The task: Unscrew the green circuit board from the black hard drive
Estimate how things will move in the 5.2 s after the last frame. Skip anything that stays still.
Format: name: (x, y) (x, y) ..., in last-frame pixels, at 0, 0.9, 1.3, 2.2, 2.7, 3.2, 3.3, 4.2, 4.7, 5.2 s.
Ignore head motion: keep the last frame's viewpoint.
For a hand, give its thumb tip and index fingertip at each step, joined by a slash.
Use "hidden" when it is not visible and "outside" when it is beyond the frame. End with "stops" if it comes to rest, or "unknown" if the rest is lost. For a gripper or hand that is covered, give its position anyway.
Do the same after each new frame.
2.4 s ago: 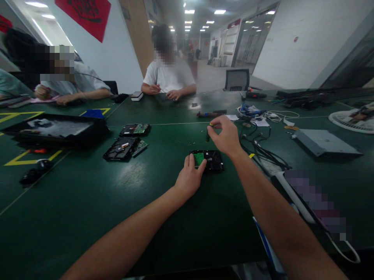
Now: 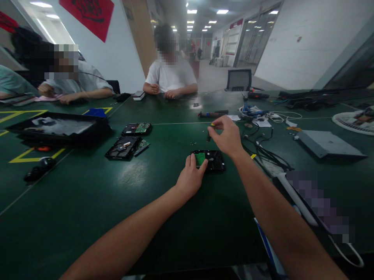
right hand: (210, 127)/(213, 125) (210, 127)/(212, 125) (210, 126)/(213, 125) (210, 126)/(211, 126) (210, 127)/(210, 125) (211, 128)/(211, 124) (210, 128)/(212, 124) (203, 133)/(210, 129) stops

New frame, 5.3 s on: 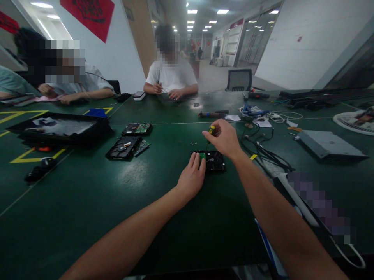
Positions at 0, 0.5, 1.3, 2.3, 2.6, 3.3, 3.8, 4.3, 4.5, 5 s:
right hand: (205, 131)/(212, 129) (204, 132)/(212, 130) (205, 133)/(206, 126) (203, 134)/(208, 134) (204, 133)/(206, 134) (205, 128)/(209, 133) (206, 127)/(204, 128) (204, 133)/(207, 129) (204, 134)/(207, 131) (208, 129)/(211, 126)

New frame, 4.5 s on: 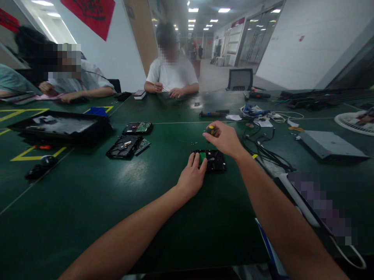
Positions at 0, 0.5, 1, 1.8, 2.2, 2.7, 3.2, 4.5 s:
yellow and black screwdriver: (209, 135) (214, 131) (227, 127) (226, 128) (226, 127) (225, 128) (225, 129) (215, 135)
tiny metal screw: hidden hidden hidden hidden hidden hidden (197, 143) (201, 136)
left hand: (202, 170)/(206, 159) (203, 170)/(207, 158) (189, 147)/(189, 147) (196, 141)/(197, 142) (196, 142)/(196, 142) (193, 138)/(193, 137) (195, 142)/(196, 140) (205, 132)/(200, 134)
right hand: (204, 133)/(208, 130) (208, 128)/(212, 125) (224, 119)/(227, 117) (223, 120)/(225, 119) (223, 120)/(225, 119) (222, 121)/(225, 119) (222, 121)/(224, 120) (204, 136)/(204, 138)

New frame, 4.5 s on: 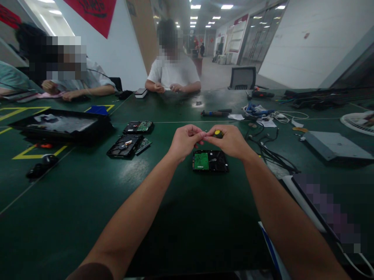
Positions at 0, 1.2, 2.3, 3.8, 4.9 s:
yellow and black screwdriver: (218, 135) (226, 137) (212, 152) stops
left hand: (207, 133)/(203, 134) (206, 173)/(206, 148) (204, 172)/(203, 155) (203, 170)/(204, 158) (202, 170)/(205, 158)
right hand: (206, 136)/(206, 138) (219, 141)/(218, 143) (210, 158)/(208, 158) stops

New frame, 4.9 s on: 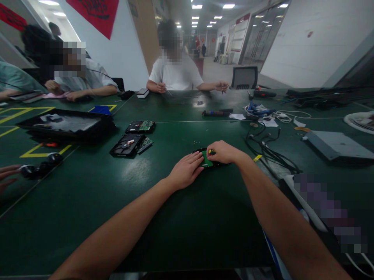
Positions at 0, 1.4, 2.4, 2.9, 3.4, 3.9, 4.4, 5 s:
yellow and black screwdriver: (211, 152) (212, 151) (212, 152) (211, 153) (215, 149) (220, 147) (212, 153) (216, 148)
black hard drive with green circuit board: (210, 158) (211, 157) (210, 158) (211, 158) (212, 158) (214, 166) stops
left hand: (203, 169)/(206, 157) (205, 170)/(201, 157) (204, 171)/(201, 157) (204, 170)/(201, 157) (209, 170)/(202, 149) (203, 174)/(208, 149) (209, 177)/(209, 162) (210, 175)/(207, 160)
right hand: (210, 157)/(209, 158) (210, 157)/(209, 156) (208, 156)/(210, 156) (208, 156)/(211, 156) (211, 151)/(213, 152) (216, 152)/(219, 153) (208, 155)/(210, 155) (213, 151)/(212, 151)

